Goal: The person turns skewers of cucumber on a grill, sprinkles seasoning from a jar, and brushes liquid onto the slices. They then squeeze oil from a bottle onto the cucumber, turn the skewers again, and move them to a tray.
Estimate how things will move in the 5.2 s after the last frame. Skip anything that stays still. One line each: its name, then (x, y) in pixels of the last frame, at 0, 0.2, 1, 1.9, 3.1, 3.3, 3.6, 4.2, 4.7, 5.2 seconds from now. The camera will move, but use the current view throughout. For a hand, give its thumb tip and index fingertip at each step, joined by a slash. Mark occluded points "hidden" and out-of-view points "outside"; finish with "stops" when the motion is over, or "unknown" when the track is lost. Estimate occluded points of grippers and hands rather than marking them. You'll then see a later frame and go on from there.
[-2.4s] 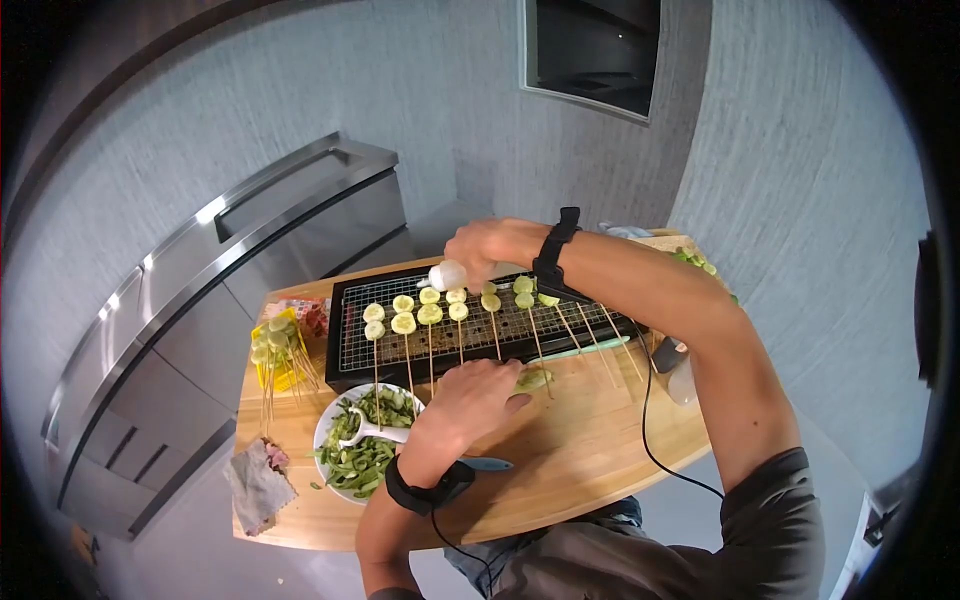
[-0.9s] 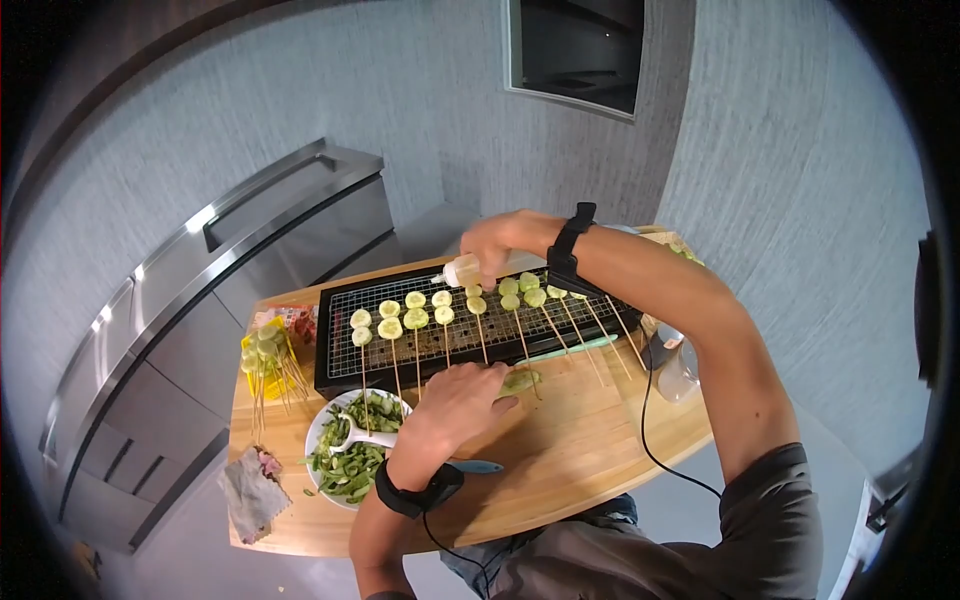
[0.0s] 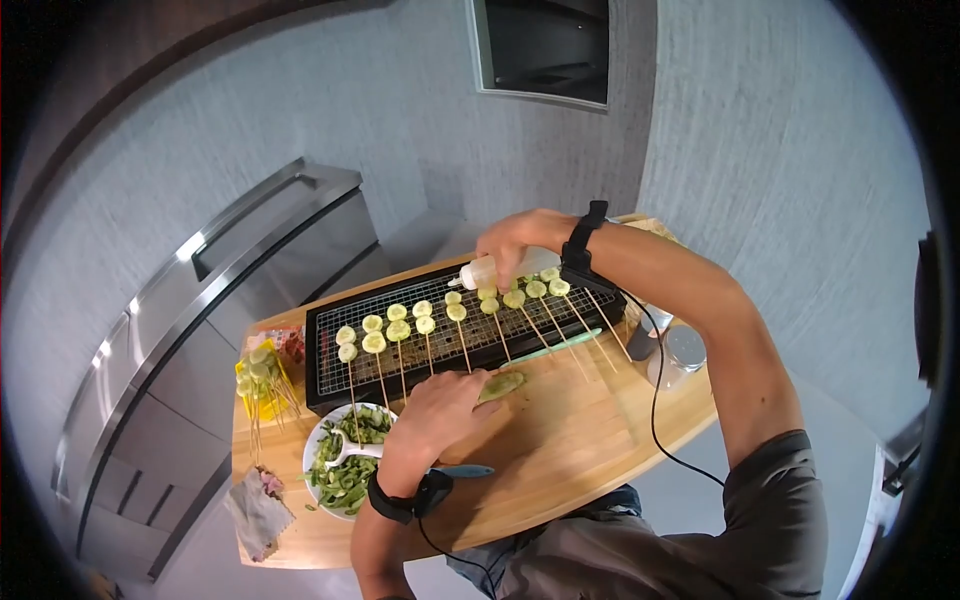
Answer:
clear squeeze bottle of oil: (501, 265) (508, 264) (537, 259) (533, 264) (560, 253) (565, 252) (575, 246) (594, 240) (589, 246) (578, 233)
left hand: (496, 406)/(483, 382) (495, 407)/(482, 382) (495, 404)/(482, 383) (487, 400)/(474, 382) (483, 399)/(469, 376) stops
right hand: (511, 296)/(495, 278) (514, 294)/(497, 277) (543, 287)/(533, 268) (537, 295)/(526, 275) (567, 277)/(554, 255) (571, 278)/(559, 259) (580, 271)/(569, 252) (597, 266)/(584, 246) (590, 275)/(570, 252) (576, 260)/(558, 239)

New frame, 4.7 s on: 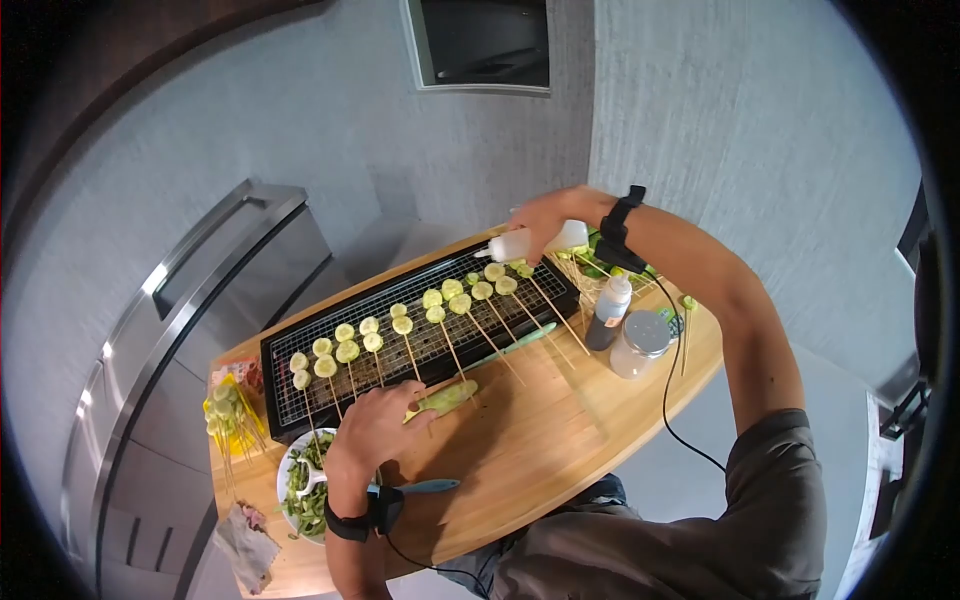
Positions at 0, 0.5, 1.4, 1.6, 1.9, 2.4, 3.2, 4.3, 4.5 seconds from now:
clear squeeze bottle of oil: (531, 240) (518, 228) (562, 225) (554, 228) (535, 238) (468, 238) (652, 252) (641, 290) (641, 290)
left hand: (434, 414)/(422, 396) (429, 415)/(417, 396) (425, 412)/(411, 389) (425, 411)/(413, 391) (423, 411)/(408, 389) (422, 413)/(408, 392) (407, 405)/(395, 380) (320, 402)/(310, 379) (298, 404)/(284, 386)
right hand: (536, 270)/(515, 247) (520, 256)/(500, 236) (567, 247)/(553, 226) (558, 251)/(544, 228) (539, 263)/(518, 242) (471, 274)/(450, 244) (651, 265)/(637, 241) (655, 250)/(638, 219) (564, 341)/(539, 324)

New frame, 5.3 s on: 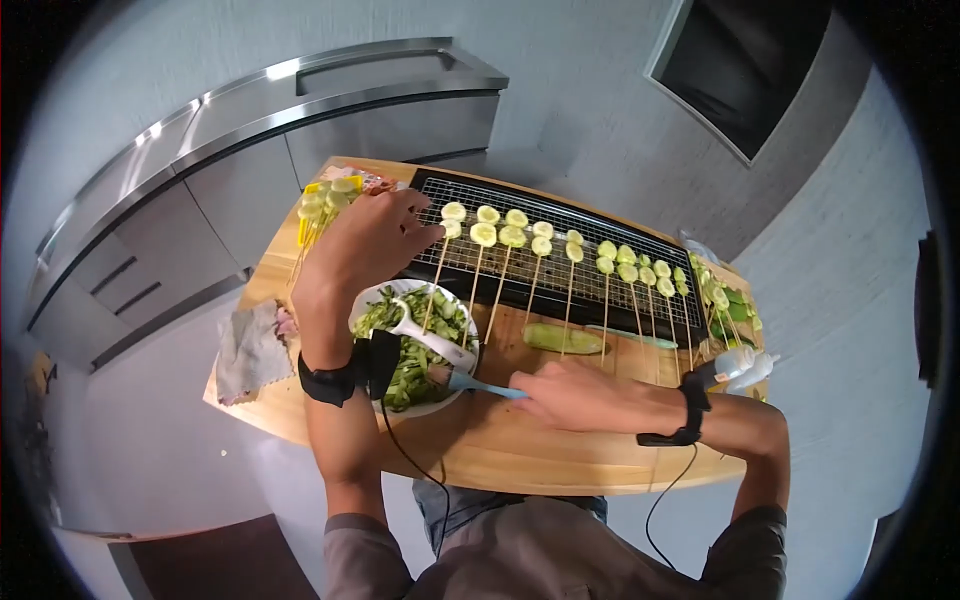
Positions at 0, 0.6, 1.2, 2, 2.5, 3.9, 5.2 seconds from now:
blue basting brush: (480, 385) (546, 215) (466, 150) (481, 156) (510, 183) (548, 180) (553, 168)
left hand: (439, 234)/(421, 208) (436, 247)/(407, 257) (415, 279)/(416, 275) (417, 280)/(415, 266) (476, 293)/(454, 287) (490, 291)/(471, 282) (500, 308)/(480, 294)
right hand: (520, 410)/(530, 398) (566, 191)/(568, 203) (459, 126)/(475, 144) (479, 134)/(489, 152) (513, 143)/(513, 165) (552, 144)/(544, 166) (565, 153)/(552, 162)

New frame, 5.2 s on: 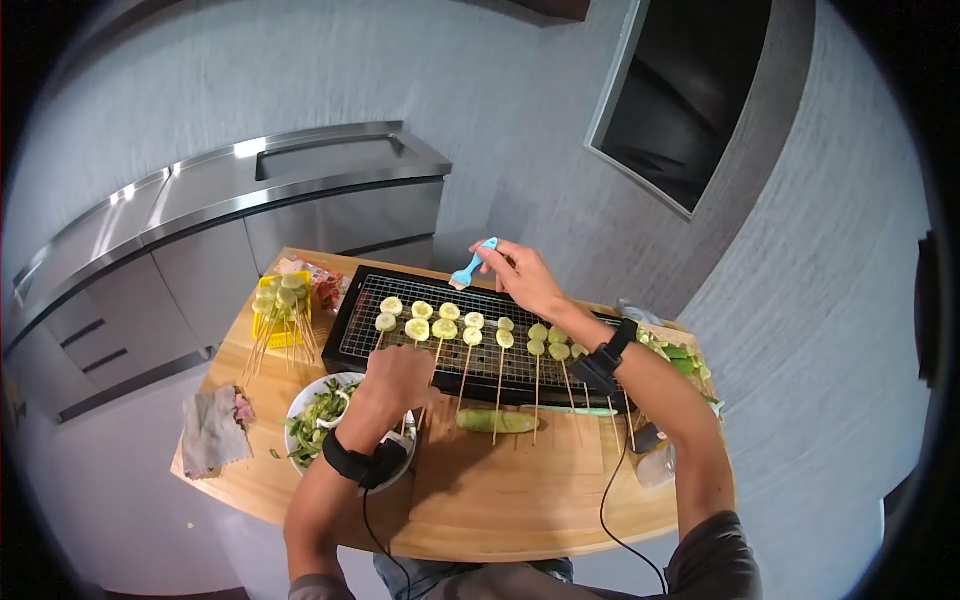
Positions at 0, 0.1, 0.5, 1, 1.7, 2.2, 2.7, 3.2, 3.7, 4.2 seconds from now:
blue basting brush: (474, 264) (480, 267) (500, 286) (489, 303) (503, 273) (529, 292) (530, 322) (564, 272) (566, 300) (573, 324)
left hand: (434, 396)/(415, 384) (436, 390)/(421, 377) (476, 406)/(439, 396) (465, 404)/(446, 397) (464, 405)/(442, 397) (503, 434)/(480, 420) (513, 440)/(485, 426) (550, 451)/(541, 418) (556, 454)/(539, 427) (551, 454)/(540, 427)
right hand: (484, 249)/(475, 258) (492, 248)/(482, 258) (506, 252)/(498, 271) (502, 300)/(492, 294) (513, 266)/(504, 260) (537, 265)/(530, 276) (540, 304)/(532, 308) (576, 255)/(568, 263) (573, 280)/(567, 292) (578, 310)/(575, 318)

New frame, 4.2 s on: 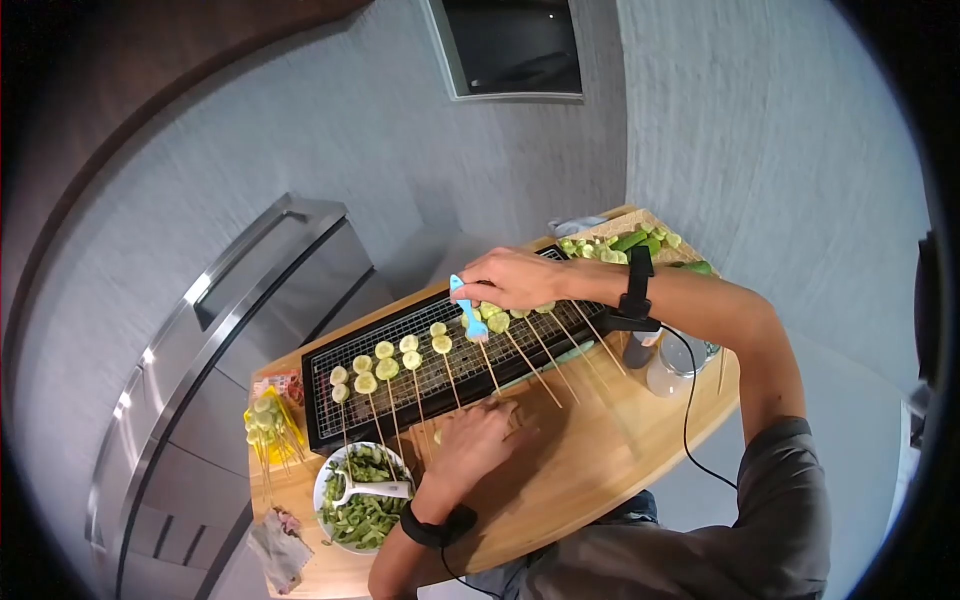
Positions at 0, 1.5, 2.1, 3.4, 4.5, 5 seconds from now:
blue basting brush: (466, 307) (493, 293) (494, 259) (498, 251) (530, 259) (527, 239)
left hand: (529, 432)/(510, 409) (579, 419)/(554, 405) (588, 404)/(568, 383) (592, 411)/(569, 392) (625, 402)/(609, 377) (629, 395)/(609, 373)
right hand: (458, 294)/(470, 297) (484, 272)/(496, 283) (484, 239)/(488, 248) (491, 234)/(495, 241) (523, 243)/(534, 247) (525, 229)/(535, 235)

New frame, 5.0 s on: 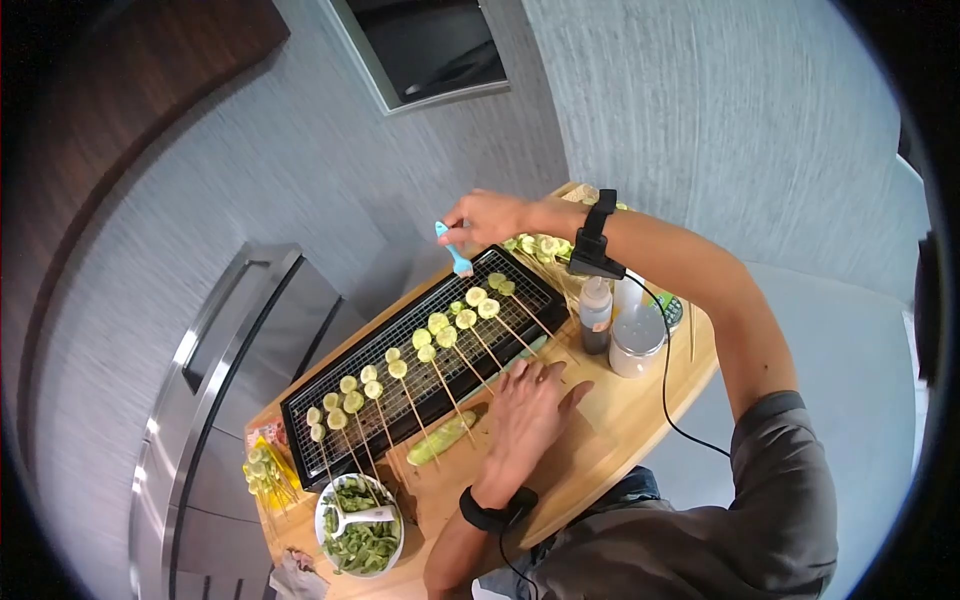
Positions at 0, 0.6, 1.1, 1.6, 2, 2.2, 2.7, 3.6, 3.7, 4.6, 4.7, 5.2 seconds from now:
blue basting brush: (453, 250) (476, 237) (492, 254) (473, 230) (425, 372) (405, 473) (415, 521) (426, 520) stops
left hand: (583, 388)/(559, 369) (598, 390)/(572, 364) (597, 392)/(575, 369) (580, 406)/(559, 378) (413, 431)/(393, 406) (334, 440)/(318, 424) (283, 449)/(278, 444) (314, 460)/(305, 464) (319, 463)/(309, 473) (323, 472)/(324, 480) stops
right hand: (443, 244)/(459, 245) (463, 227)/(477, 230) (480, 242)/(497, 245) (464, 223)/(472, 223) (431, 367)/(422, 358) (422, 473)/(404, 469) (466, 501)/(432, 519) (525, 326)/(513, 310) (536, 328)/(526, 306) (540, 330)/(551, 334) (537, 325)/(547, 330) (543, 333)/(554, 339)

